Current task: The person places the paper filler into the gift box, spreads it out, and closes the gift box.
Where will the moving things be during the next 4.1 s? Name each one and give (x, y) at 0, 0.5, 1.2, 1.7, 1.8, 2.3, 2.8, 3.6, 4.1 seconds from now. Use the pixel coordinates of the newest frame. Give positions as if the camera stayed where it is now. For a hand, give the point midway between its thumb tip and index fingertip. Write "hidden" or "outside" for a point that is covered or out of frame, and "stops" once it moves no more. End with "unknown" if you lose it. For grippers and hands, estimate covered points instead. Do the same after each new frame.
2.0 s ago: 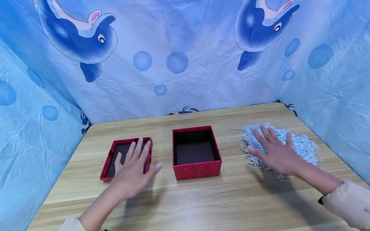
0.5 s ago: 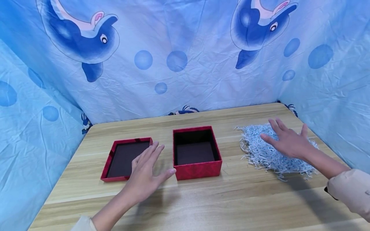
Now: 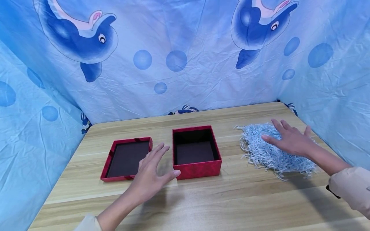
light blue shredded paper filler: (277, 148) (277, 148) (277, 148) (277, 148) (277, 148) (276, 148) (274, 149) (273, 144) (269, 135)
right hand: (268, 127) (269, 125) (268, 129) (269, 139) (268, 140) (268, 142) (271, 145) (272, 139) (270, 129)

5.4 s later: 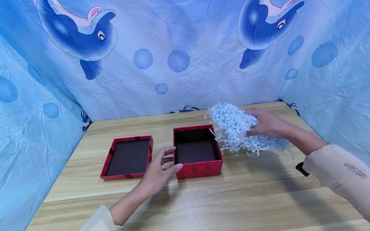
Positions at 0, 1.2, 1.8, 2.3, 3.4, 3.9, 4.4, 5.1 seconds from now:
light blue shredded paper filler: (240, 130) (205, 139) (194, 141) (192, 141) (192, 142) (191, 145) (192, 149) (194, 147)
right hand: (241, 123) (206, 131) (192, 135) (190, 140) (188, 149) (184, 148) (184, 138) (173, 143)

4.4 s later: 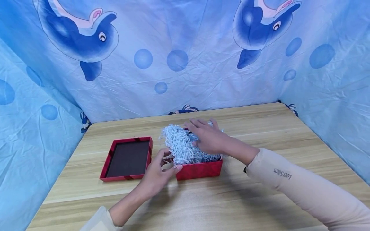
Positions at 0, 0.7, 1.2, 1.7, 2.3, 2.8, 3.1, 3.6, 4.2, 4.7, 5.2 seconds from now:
right hand: (184, 135) (173, 140) unknown

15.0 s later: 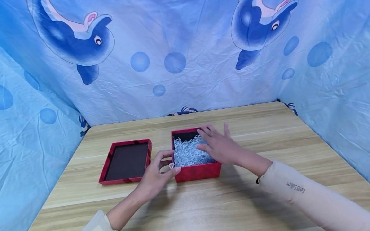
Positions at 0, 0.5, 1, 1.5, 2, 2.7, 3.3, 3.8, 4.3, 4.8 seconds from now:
right hand: (195, 138) (207, 132) (200, 139) (186, 145) (182, 150) (176, 155) (174, 158) (177, 162) (177, 159) (174, 154)

